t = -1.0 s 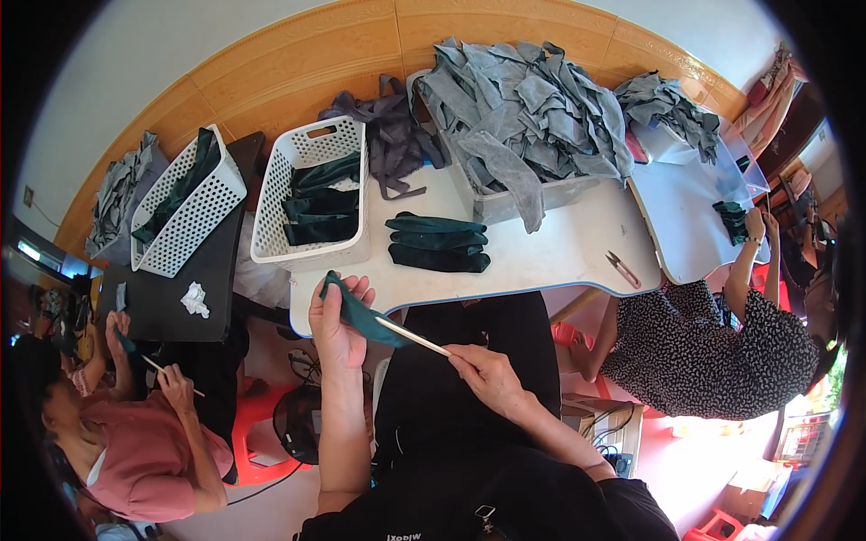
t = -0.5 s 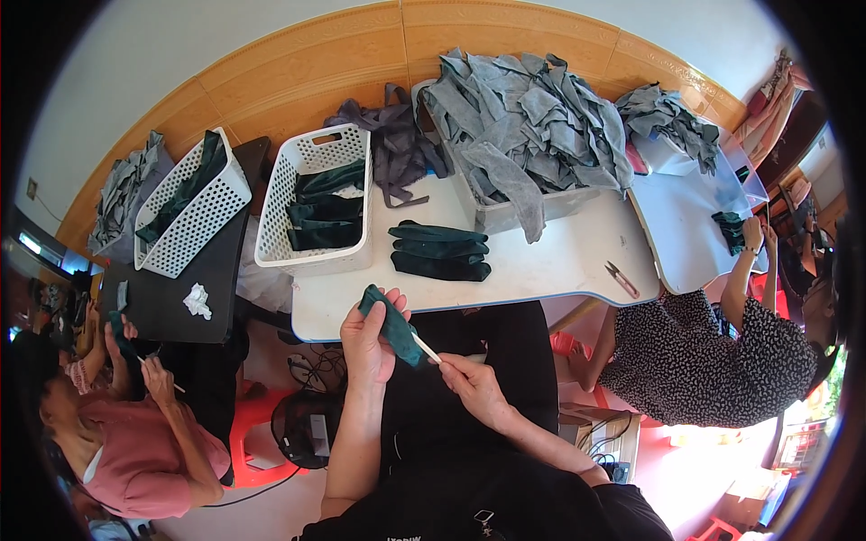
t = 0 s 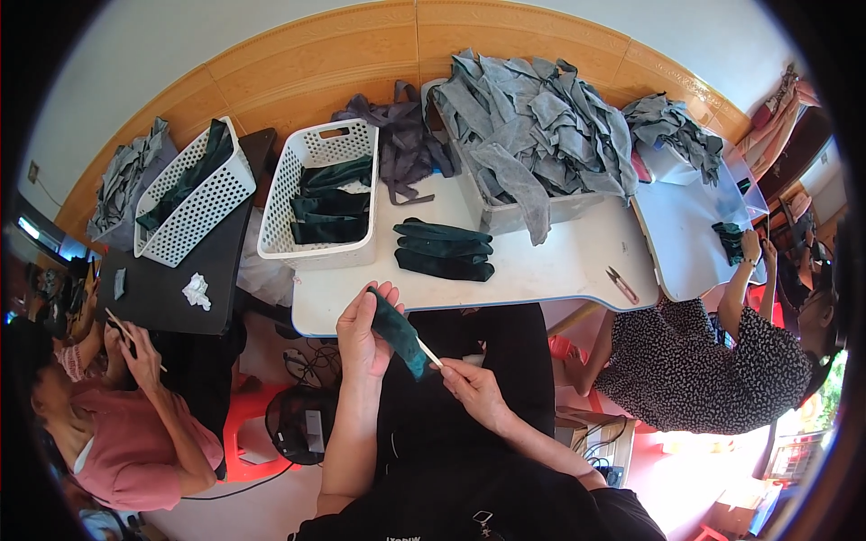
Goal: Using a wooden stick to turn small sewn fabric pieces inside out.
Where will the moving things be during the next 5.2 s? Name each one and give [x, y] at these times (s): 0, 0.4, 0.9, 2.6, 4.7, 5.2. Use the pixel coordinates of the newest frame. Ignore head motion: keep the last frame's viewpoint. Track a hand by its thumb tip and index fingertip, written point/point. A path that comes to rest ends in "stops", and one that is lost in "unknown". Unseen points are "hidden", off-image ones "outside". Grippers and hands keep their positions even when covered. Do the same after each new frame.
wooden stick: [425, 350] [428, 358] [422, 361] [434, 341] [438, 205] [491, 196]
dark green velvet piece: [398, 333] [405, 340] [397, 339] [394, 313] [333, 217] [333, 217]
dark green velvet piece: [442, 231] [442, 231] [442, 231] [442, 231] [446, 227] [450, 256]
left hand: [362, 309]/[369, 298] [381, 315]/[387, 308] [369, 316]/[375, 303] [364, 284]/[379, 280] outside [445, 329]/[454, 340]
right hand: [440, 385]/[427, 379] [441, 388]/[426, 385] [436, 395]/[420, 395] [450, 380]/[442, 371] [470, 246]/[470, 236] [466, 274]/[464, 276]

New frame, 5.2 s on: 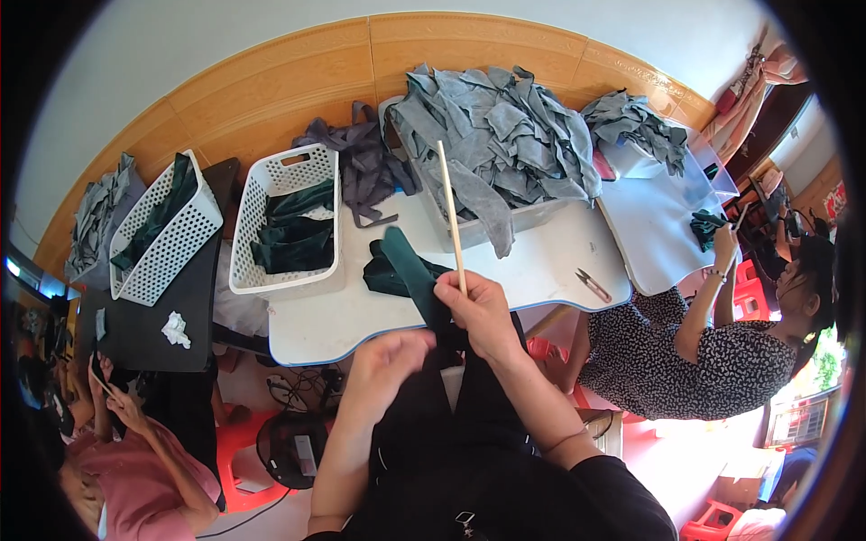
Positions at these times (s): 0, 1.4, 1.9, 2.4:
wooden stick: [452, 220] [451, 330] [442, 347] [429, 352]
dark green velvet piece: [417, 281] [418, 305] [409, 330] [400, 333]
left hand: [414, 359]/[425, 366] [418, 329]/[411, 311] [394, 317]/[402, 308] [390, 320]/[394, 310]
right hand: [433, 300]/[431, 302] [469, 363]/[463, 351] [460, 377]/[448, 371] [443, 382]/[428, 375]

